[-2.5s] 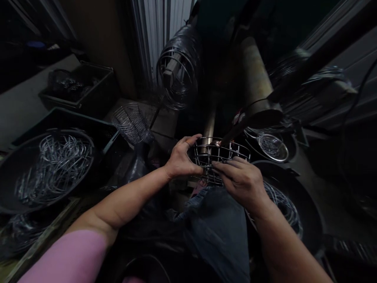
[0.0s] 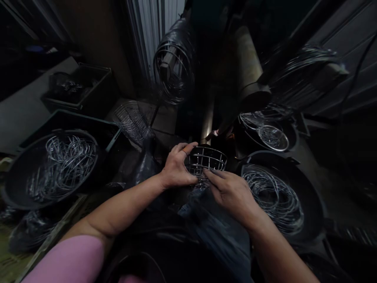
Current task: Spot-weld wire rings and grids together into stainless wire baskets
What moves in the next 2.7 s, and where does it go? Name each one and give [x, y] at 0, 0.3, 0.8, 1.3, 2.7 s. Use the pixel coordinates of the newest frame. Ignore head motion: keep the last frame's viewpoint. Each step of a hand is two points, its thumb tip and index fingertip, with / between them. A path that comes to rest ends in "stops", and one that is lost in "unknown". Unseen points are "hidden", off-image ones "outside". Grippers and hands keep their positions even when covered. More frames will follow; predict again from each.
oval wire basket: [206, 165] [210, 159] [210, 148] [210, 144] [211, 138]
left hand: [200, 175]/[198, 144] [201, 170]/[200, 138] [204, 156]/[202, 126] [207, 150]/[203, 120] [197, 116]/[202, 103]
right hand: [210, 181]/[202, 170] [213, 170]/[206, 165] [215, 153]/[209, 150] [214, 144]/[210, 142] [227, 121]/[227, 119]

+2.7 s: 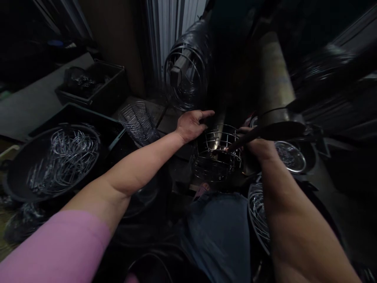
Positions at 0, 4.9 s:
oval wire basket: [218, 153] [184, 214]

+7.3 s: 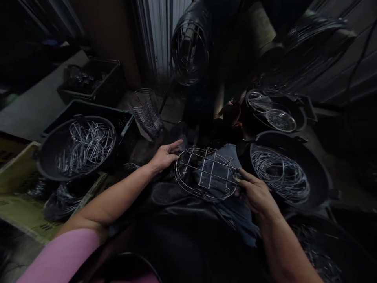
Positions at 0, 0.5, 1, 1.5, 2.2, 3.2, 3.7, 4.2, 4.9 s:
oval wire basket: [207, 174] [207, 173] [205, 173] [203, 174] [210, 173] [209, 176] [206, 170] [211, 164] [206, 166]
left hand: [180, 158]/[182, 141] [179, 164]/[183, 143] [177, 168]/[185, 148] [170, 164]/[174, 140] [187, 155]/[183, 130] [187, 162]/[191, 143] [193, 93]/[194, 67] [196, 26]/[199, 23] [176, 158]/[181, 149]
right hand: [234, 179]/[235, 168] [232, 179]/[232, 168] [228, 185]/[230, 172] [231, 185]/[230, 174] [243, 172]/[240, 159] [235, 181]/[236, 170] [238, 169]/[233, 166] [309, 63]/[317, 50] [316, 61]/[319, 56]

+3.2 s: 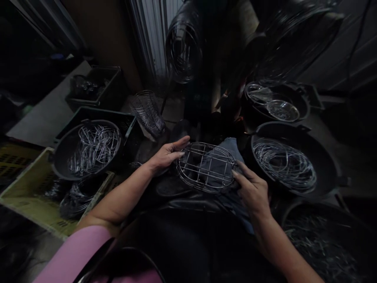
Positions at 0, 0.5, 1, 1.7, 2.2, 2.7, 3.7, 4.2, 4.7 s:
oval wire basket: [207, 167] [204, 159] [208, 155] [203, 157] [205, 159] [206, 161] [206, 162] [206, 162] [201, 162]
large oval wire ring: hidden hidden hidden [289, 54] [265, 149] [206, 164] [201, 163] [204, 151] [265, 148]
left hand: [185, 154]/[188, 137] [186, 89]/[185, 65] [183, 28]/[186, 24] [175, 152]/[180, 144] [178, 137]/[182, 137] [184, 147]/[183, 135] [158, 137]/[148, 118] [174, 135]/[173, 121] [208, 140]/[210, 135]
right hand: [232, 170]/[234, 160] [235, 158]/[231, 157] [296, 50]/[304, 36] [305, 47]/[308, 42] [291, 151]/[297, 143] [232, 158]/[232, 150] [249, 165]/[252, 157] [231, 150]/[234, 141] [313, 147]/[319, 139]

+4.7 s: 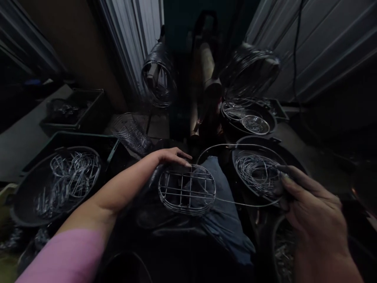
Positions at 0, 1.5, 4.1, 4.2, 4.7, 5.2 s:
oval wire basket: [187, 189] [199, 170] [187, 168] [193, 165] [191, 164] [192, 175]
small bent wire piece: hidden hidden [251, 179] [245, 175] [196, 171] [193, 177]
left hand: [190, 167]/[193, 160] [199, 170]/[197, 150] [184, 170]/[181, 150] [184, 170]/[182, 148] [187, 172]/[188, 150] [191, 181]/[188, 158]
right hand: [279, 177]/[284, 167] [298, 261]/[299, 261] [250, 185]/[244, 176] [243, 183]/[239, 175] [197, 177]/[194, 180] [198, 182]/[190, 174]

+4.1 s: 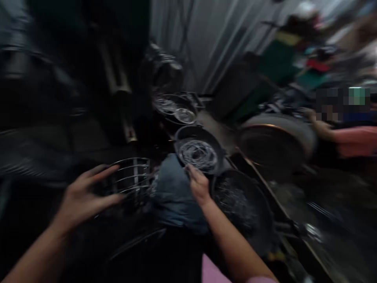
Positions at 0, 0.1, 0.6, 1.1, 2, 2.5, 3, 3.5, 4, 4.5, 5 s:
oval wire basket: [130, 185] [133, 178] [128, 178] [136, 187] [134, 151] [133, 146] [129, 140] [126, 137] [121, 162] [137, 164] [138, 147]
small bent wire piece: [187, 168] [183, 167] [134, 188] [140, 189] hidden hidden hidden hidden hidden hidden hidden
left hand: [123, 192]/[114, 168] [122, 192]/[115, 167] [129, 190]/[125, 165] [138, 196]/[129, 172] [132, 162]/[123, 140] [131, 154]/[124, 134] [131, 146]/[122, 127] [127, 145]/[114, 122] [116, 180]/[100, 151] [126, 183]/[115, 152] [130, 162]/[117, 136]
right hand: [188, 174]/[183, 168] [183, 174]/[179, 168] [135, 195]/[135, 199] [146, 192]/[136, 188] [141, 156]/[133, 157] [137, 148]/[132, 149] [141, 137]/[133, 128] [142, 172]/[136, 158] [124, 184]/[115, 186] [144, 175]/[134, 173] [141, 153]/[134, 153]

